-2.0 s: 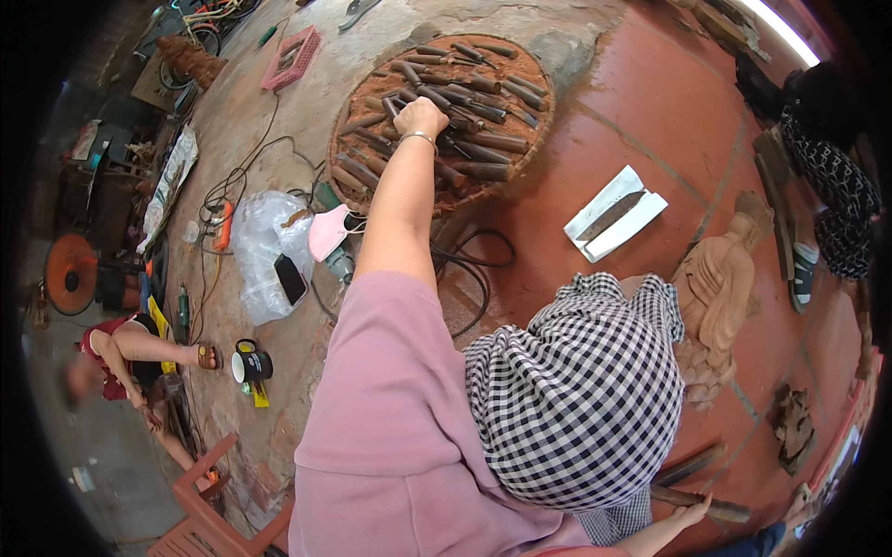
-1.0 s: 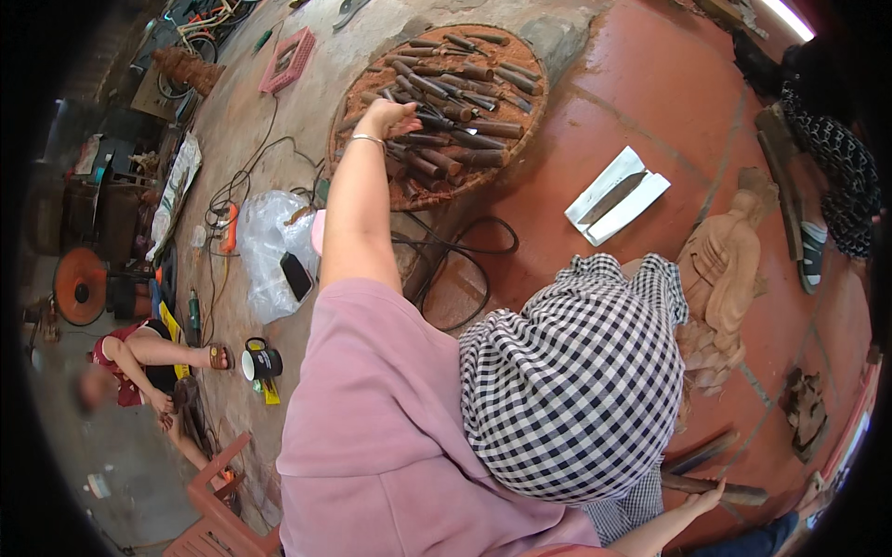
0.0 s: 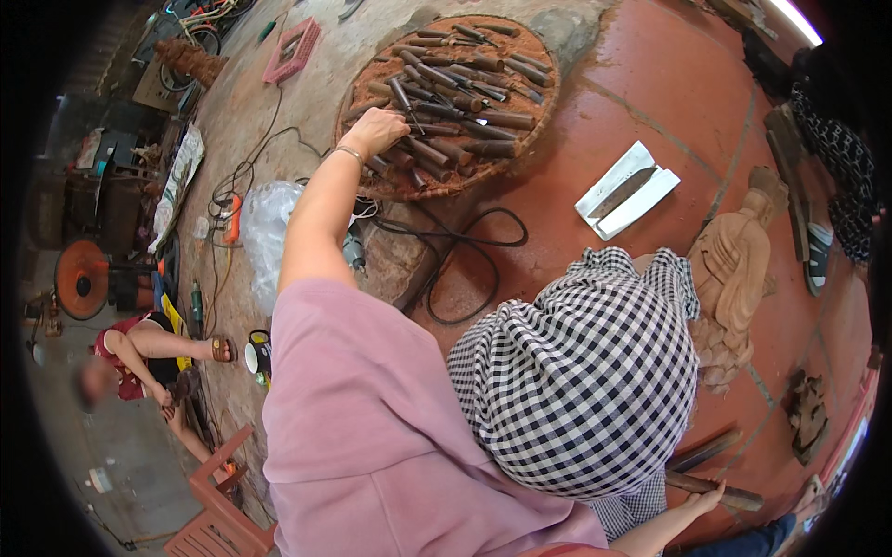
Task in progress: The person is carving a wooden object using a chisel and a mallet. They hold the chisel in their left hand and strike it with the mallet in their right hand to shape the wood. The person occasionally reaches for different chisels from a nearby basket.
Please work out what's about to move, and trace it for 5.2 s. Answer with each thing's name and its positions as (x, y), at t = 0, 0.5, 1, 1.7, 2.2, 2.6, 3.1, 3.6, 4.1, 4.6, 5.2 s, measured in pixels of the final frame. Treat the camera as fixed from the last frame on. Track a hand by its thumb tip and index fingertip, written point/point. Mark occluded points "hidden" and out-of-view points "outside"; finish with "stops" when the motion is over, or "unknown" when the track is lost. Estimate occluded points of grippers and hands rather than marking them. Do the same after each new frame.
thin wooden-handled chisel: (404, 102) (403, 69) (402, 80) (402, 98) stops
left hand: (393, 133)/(398, 132) (411, 90)/(411, 94) (445, 97)/(427, 100) (442, 64)/(442, 60) (425, 58)/(422, 63) (352, 137)/(352, 145) (355, 135)/(363, 126) (377, 153)/(364, 164) (396, 170)/(409, 158) (428, 270)/(428, 271) (535, 313)/(529, 317)

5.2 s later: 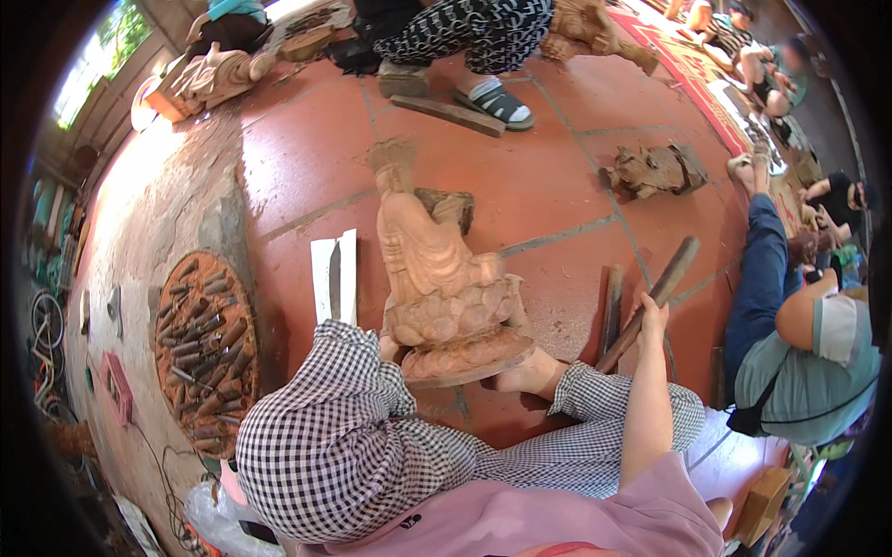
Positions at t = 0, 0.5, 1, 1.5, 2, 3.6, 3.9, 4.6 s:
long dark wooden mallet: (652, 302) (651, 304) (655, 302) (663, 299) (666, 298) stops
left hand: (375, 417)/(377, 422) (377, 410)/(379, 417) (354, 468)/(356, 475) (228, 371)/(227, 365) (228, 373)/(224, 362) (207, 375)/(203, 369) (195, 363)/(195, 358) (200, 345)/(201, 352)
right hand: (644, 291)/(651, 292) (641, 292)/(649, 293) (648, 284)/(647, 291) (659, 282)/(659, 288) stops

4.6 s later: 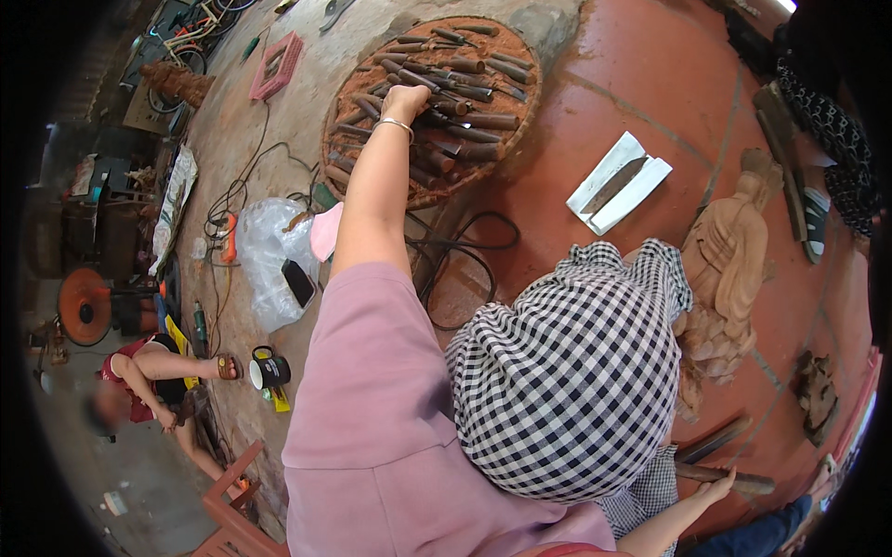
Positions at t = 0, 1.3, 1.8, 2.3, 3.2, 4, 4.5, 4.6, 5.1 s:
long dark wooden mallet: (725, 479) (722, 478) (718, 477) (723, 471) (750, 461) (772, 462) (772, 451) (777, 447) (778, 445)
wooden-handled carving gouge: hidden (467, 81) (496, 53) (807, 210) (768, 346) (769, 360) stops
left hand: (426, 95)/(420, 101) (459, 83)/(452, 90) (523, 82)/(523, 87) (789, 266)/(790, 262) (742, 367)/(742, 358) stops
right hand: (735, 467)/(729, 470) (735, 466)/(730, 468) (733, 465)/(726, 466) (735, 459)/(733, 463) (751, 446)/(751, 444) (775, 444)/(796, 430) (771, 434)/(790, 424) stops

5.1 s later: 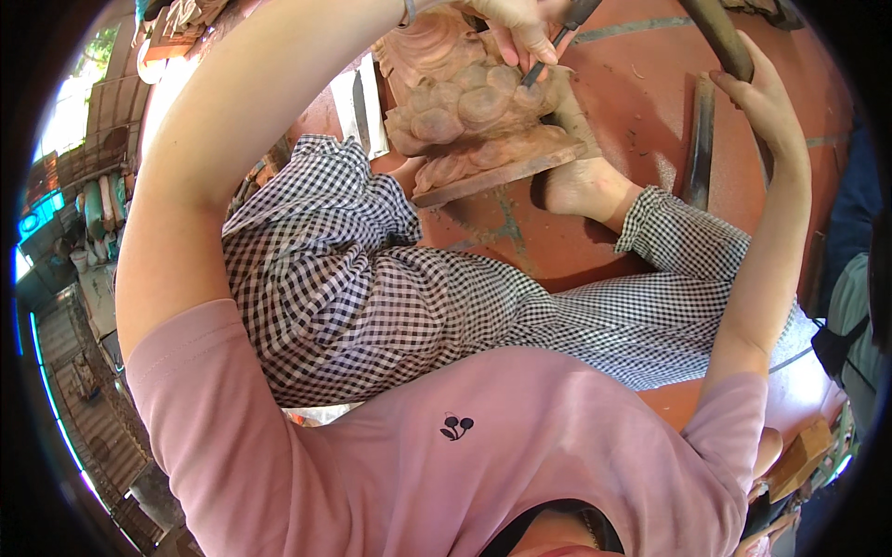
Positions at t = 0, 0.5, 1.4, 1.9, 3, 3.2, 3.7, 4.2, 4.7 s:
long dark wooden mallet: (736, 58) (737, 57) (729, 57) (732, 54) (736, 53) (757, 46) (749, 49) (777, 64) (773, 73)
right hand: (713, 69)/(714, 34) (709, 75)/(709, 50) (718, 79)/(714, 49) (720, 83)/(719, 46) (733, 81)/(737, 52) (741, 79)/(747, 54) (739, 86)/(744, 58) (741, 75)/(749, 61) (739, 83)/(748, 67)

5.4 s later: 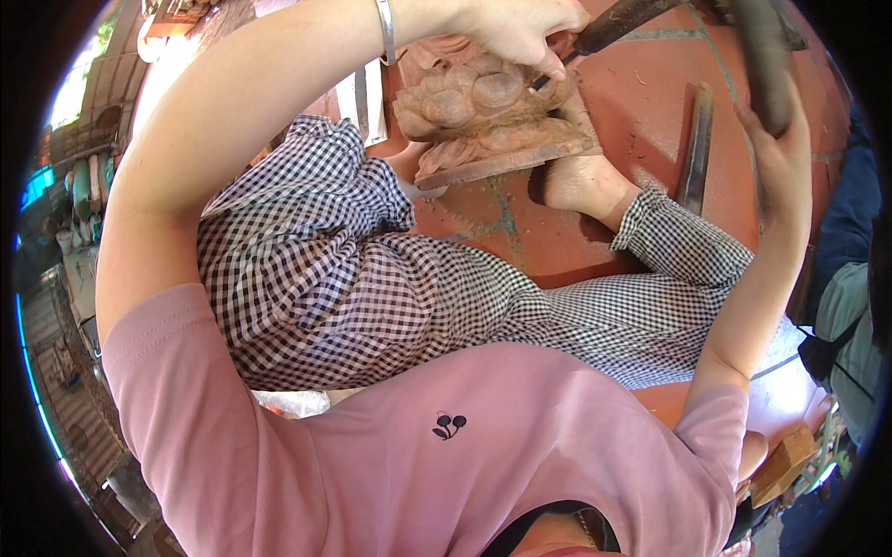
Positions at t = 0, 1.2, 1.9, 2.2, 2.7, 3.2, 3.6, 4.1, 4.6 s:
long dark wooden mallet: (765, 67) (750, 62) (806, 97) (800, 88) (745, 66) (797, 86) (800, 89) (729, 59) (744, 65)
wooden-handled carving gouge: (606, 31) (598, 27) (567, 19) (567, 24) (604, 35) (604, 29) (611, 44) (610, 52) (603, 36)
left hand: (552, 72)/(546, 48) (551, 75)/(548, 52) (560, 73)/(552, 59) (553, 72)/(546, 55) (560, 79)/(554, 58) (561, 77)/(559, 57) (556, 83)/(560, 64) (552, 86)/(570, 65) (554, 83)/(554, 64)
right hand: (741, 94)/(756, 64) (753, 106)/(769, 68) (762, 104)/(780, 83) (759, 103)/(779, 87) (750, 106)/(770, 67) (751, 104)/(771, 89) (750, 103)/(769, 89) (745, 107)/(764, 65) (756, 107)/(778, 68)

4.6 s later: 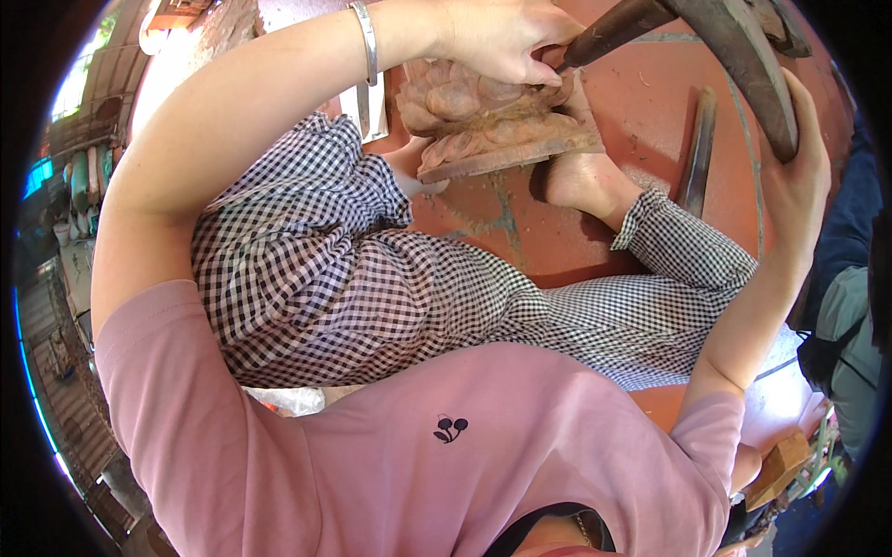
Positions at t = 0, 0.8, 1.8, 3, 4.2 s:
long dark wooden mallet: (750, 67) (746, 66) (806, 98) (809, 98) (729, 66)
wooden-handled carving gouge: (608, 33) (584, 31) (580, 33) (593, 45) (584, 46)
left hand: (557, 80)/(558, 60) (555, 80)/(548, 60) (551, 81)/(548, 64) (552, 90)/(551, 68) (544, 93)/(548, 71)
right hand: (761, 110)/(784, 72) (766, 115)/(786, 84) (756, 118)/(789, 89) (757, 122)/(792, 82) (759, 119)/(774, 59)

